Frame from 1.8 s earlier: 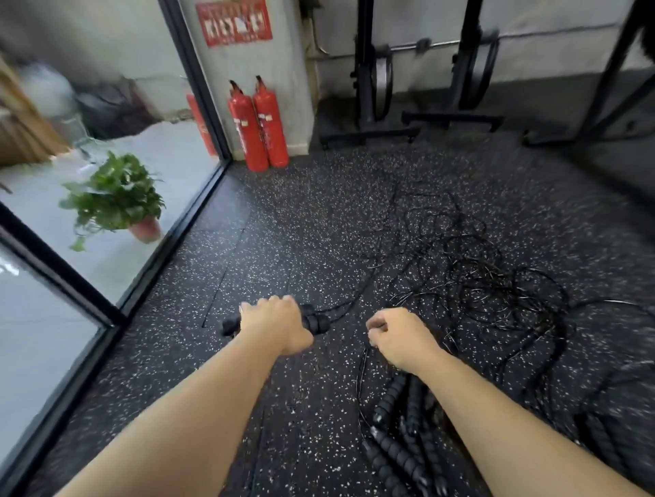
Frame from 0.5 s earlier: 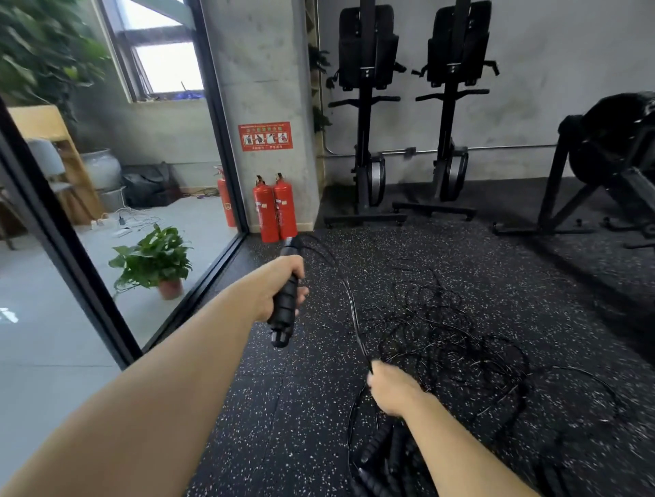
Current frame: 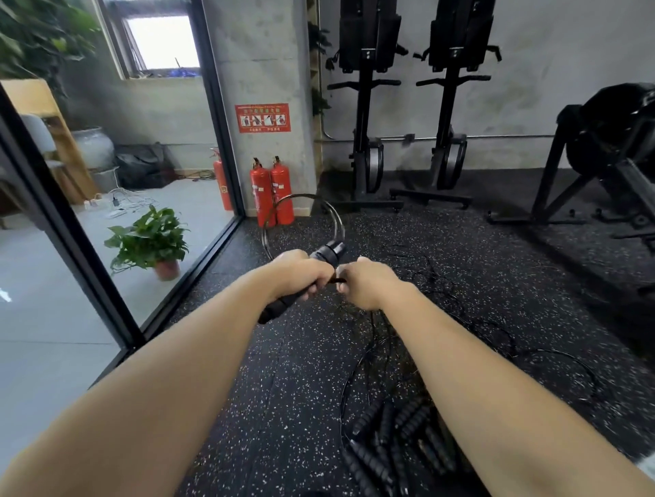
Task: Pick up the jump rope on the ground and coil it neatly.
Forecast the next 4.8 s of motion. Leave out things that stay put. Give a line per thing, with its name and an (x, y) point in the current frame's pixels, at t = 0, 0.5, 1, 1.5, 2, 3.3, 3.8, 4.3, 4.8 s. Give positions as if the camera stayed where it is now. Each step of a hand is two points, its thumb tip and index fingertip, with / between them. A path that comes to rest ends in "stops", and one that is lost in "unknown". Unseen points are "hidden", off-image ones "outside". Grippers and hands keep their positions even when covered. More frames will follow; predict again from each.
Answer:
black jump rope with foam handles: (317, 266) (262, 277) (289, 278) (282, 295) (303, 314) (334, 301) (327, 292) (337, 302) (300, 276)
left hand: (322, 283)/(320, 284) (267, 301)/(263, 297) (297, 298)/(290, 296) (299, 298)/(303, 300) (290, 329)/(288, 301) (366, 317)/(322, 288) (353, 323)/(327, 307) (351, 352)/(345, 332) (309, 318)/(289, 292)
right hand: (342, 281)/(341, 281) (342, 192)/(331, 196) (359, 191)/(348, 194) (414, 251)/(401, 247) (340, 281)/(338, 292) (368, 240)/(386, 287) (398, 258)/(393, 305) (328, 295)/(335, 313) (353, 275)/(373, 313)

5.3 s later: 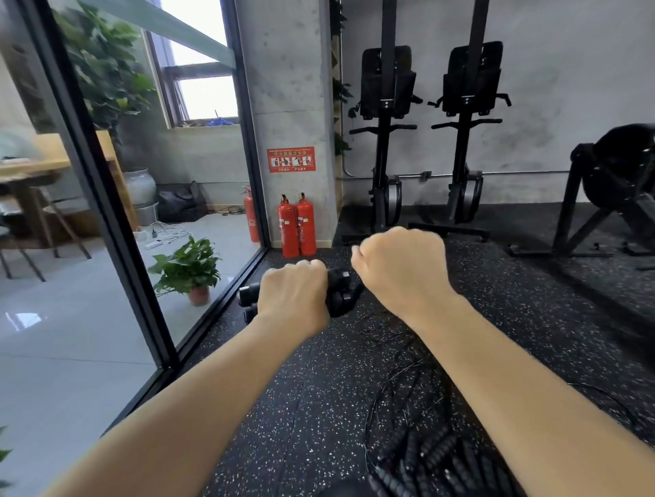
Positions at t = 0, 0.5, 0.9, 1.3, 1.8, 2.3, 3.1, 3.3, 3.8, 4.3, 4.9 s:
black jump rope with foam handles: (336, 293) (366, 319) (360, 285) (341, 276) (337, 297) (332, 273) (366, 315) (371, 320) (385, 288) (334, 251) (363, 283)
left hand: (316, 295)/(316, 278) (374, 322)/(361, 295) (365, 316)/(346, 298) (357, 307)/(337, 302) (364, 324)/(358, 307) (346, 300)/(328, 283) (346, 310)/(355, 295) (356, 321)/(357, 304) (377, 324)/(368, 293) (342, 273)/(318, 263) (354, 292)/(342, 274)
right hand: (372, 273)/(385, 270) (346, 249)/(378, 273) (367, 284)/(359, 302) (349, 277)/(346, 300) (360, 272)/(353, 292) (371, 284)/(389, 309) (355, 244)/(395, 263) (356, 261)/(402, 271) (384, 297)/(394, 298) (377, 284)/(373, 312) (354, 236)/(390, 264)

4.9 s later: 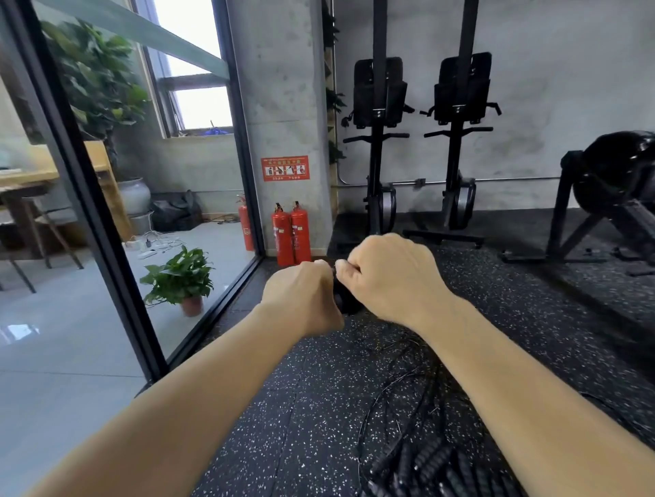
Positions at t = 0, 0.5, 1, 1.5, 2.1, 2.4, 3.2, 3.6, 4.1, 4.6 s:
black jump rope with foam handles: (344, 297) (391, 323) (395, 292) (365, 262) (362, 272) (338, 260) (385, 317) (399, 327) (419, 309) (399, 288)
left hand: (337, 305)/(325, 287) (369, 340)/(361, 306) (392, 328)/(374, 292) (376, 297)/(350, 276) (384, 314)/(354, 295) (351, 294)/(326, 292) (365, 329)/(358, 296) (372, 338)/(366, 310) (400, 341)/(397, 301) (392, 335)/(382, 319)
right hand: (332, 250)/(368, 279) (354, 253)/(396, 274) (393, 304)/(411, 315) (383, 291)/(382, 307) (376, 277)/(382, 315) (389, 294)/(384, 330) (349, 242)/(394, 268) (361, 251)/(412, 267) (412, 293)/(403, 319) (408, 307)/(386, 315)

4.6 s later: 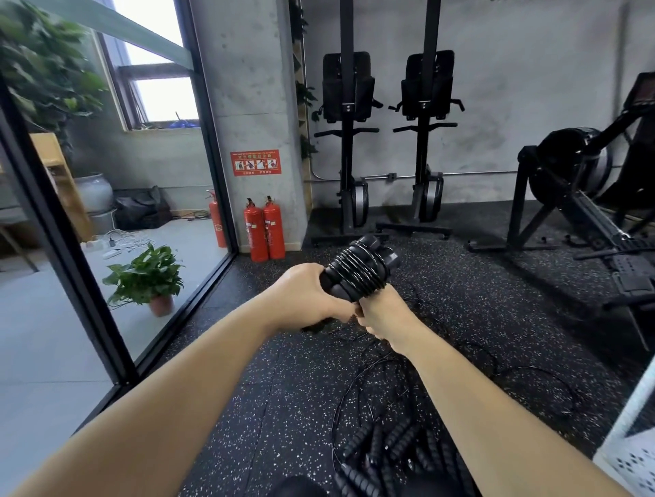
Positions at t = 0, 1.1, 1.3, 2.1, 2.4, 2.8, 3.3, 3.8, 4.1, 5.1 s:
black jump rope with foam handles: (355, 273) (329, 295) (354, 311) (381, 292) (358, 255) (334, 258) (338, 262) (307, 262) (327, 282) (404, 305)
left hand: (347, 316)/(337, 302) (317, 307)/(307, 283) (332, 322)/(322, 294) (363, 332)/(368, 265) (354, 301)/(342, 271) (335, 296)/(314, 291) (345, 306)/(321, 290) (308, 298)/(287, 294) (328, 308)/(307, 291) (368, 343)/(374, 301)
right hand: (365, 291)/(345, 300) (302, 250)/(339, 275) (311, 240)/(350, 264) (384, 271)/(341, 280) (354, 287)/(353, 308) (333, 271)/(358, 314) (341, 272)/(363, 314) (340, 253)/(373, 285) (330, 238)/(371, 256) (366, 289)/(378, 287)

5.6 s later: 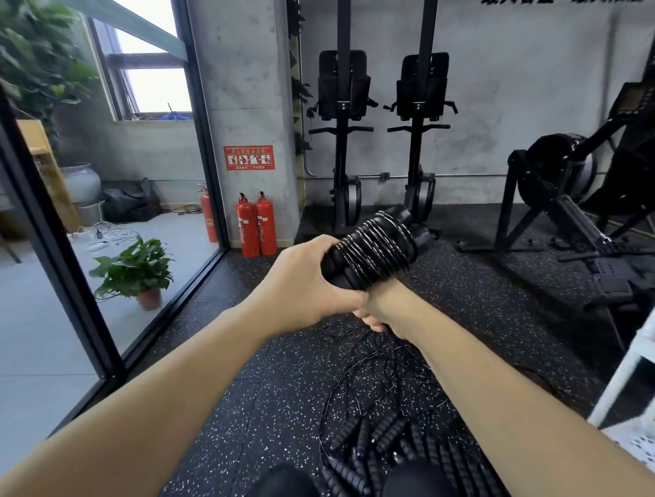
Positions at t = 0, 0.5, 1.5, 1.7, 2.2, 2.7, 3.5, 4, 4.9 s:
black jump rope with foam handles: (372, 252) (331, 242) (357, 307) (361, 307) (368, 273) (324, 238) (308, 244) (311, 258) (294, 298)
left hand: (365, 297)/(352, 259) (338, 293)/(315, 281) (323, 315)/(322, 284) (322, 324)/(321, 289) (332, 308)/(365, 252) (312, 277)/(343, 264) (303, 272)/(322, 269) (310, 286)/(323, 284) (295, 319)/(309, 312)
right hand: (360, 292)/(360, 299) (344, 292)/(357, 301) (328, 264)/(345, 267) (337, 267)/(357, 274) (350, 274)/(364, 288) (335, 259)/(330, 283) (323, 270)/(331, 298) (314, 285)/(312, 286) (296, 324)/(298, 322)

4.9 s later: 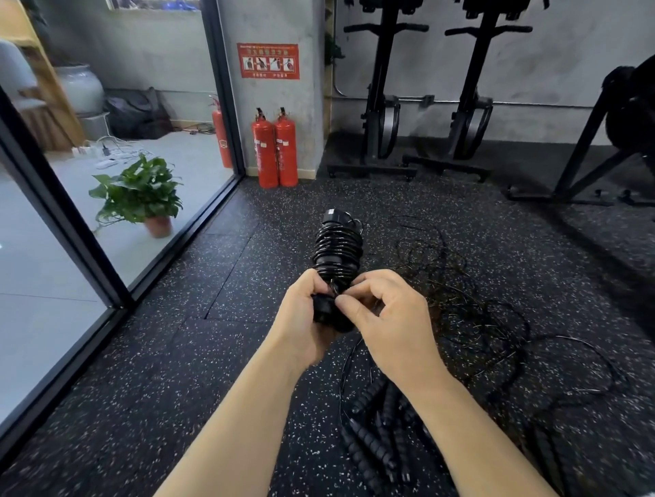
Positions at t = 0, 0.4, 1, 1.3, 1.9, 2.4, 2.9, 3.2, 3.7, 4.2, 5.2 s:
black jump rope with foam handles: (337, 258) (336, 256) (343, 256) (352, 258) (359, 255) (351, 254) (359, 258) (358, 259) (352, 258) stops
left hand: (336, 291)/(357, 281) (332, 289)/(348, 280) (336, 273)/(359, 274) (350, 281)/(367, 272) (358, 279)/(372, 275) (350, 278)/(368, 276) (349, 279)/(353, 285) (353, 286)/(366, 292) (350, 282)/(364, 281) (352, 288)/(357, 284) (350, 289)/(356, 290)
right hand: (338, 300)/(342, 298) (331, 296)/(340, 280) (340, 292)/(346, 285) (347, 293)/(353, 289) (352, 293)/(359, 289) (344, 298)/(353, 280) (346, 293)/(358, 287) (354, 299)/(364, 298) (357, 291)/(358, 295) (348, 307)/(348, 296) (345, 299)/(354, 291)

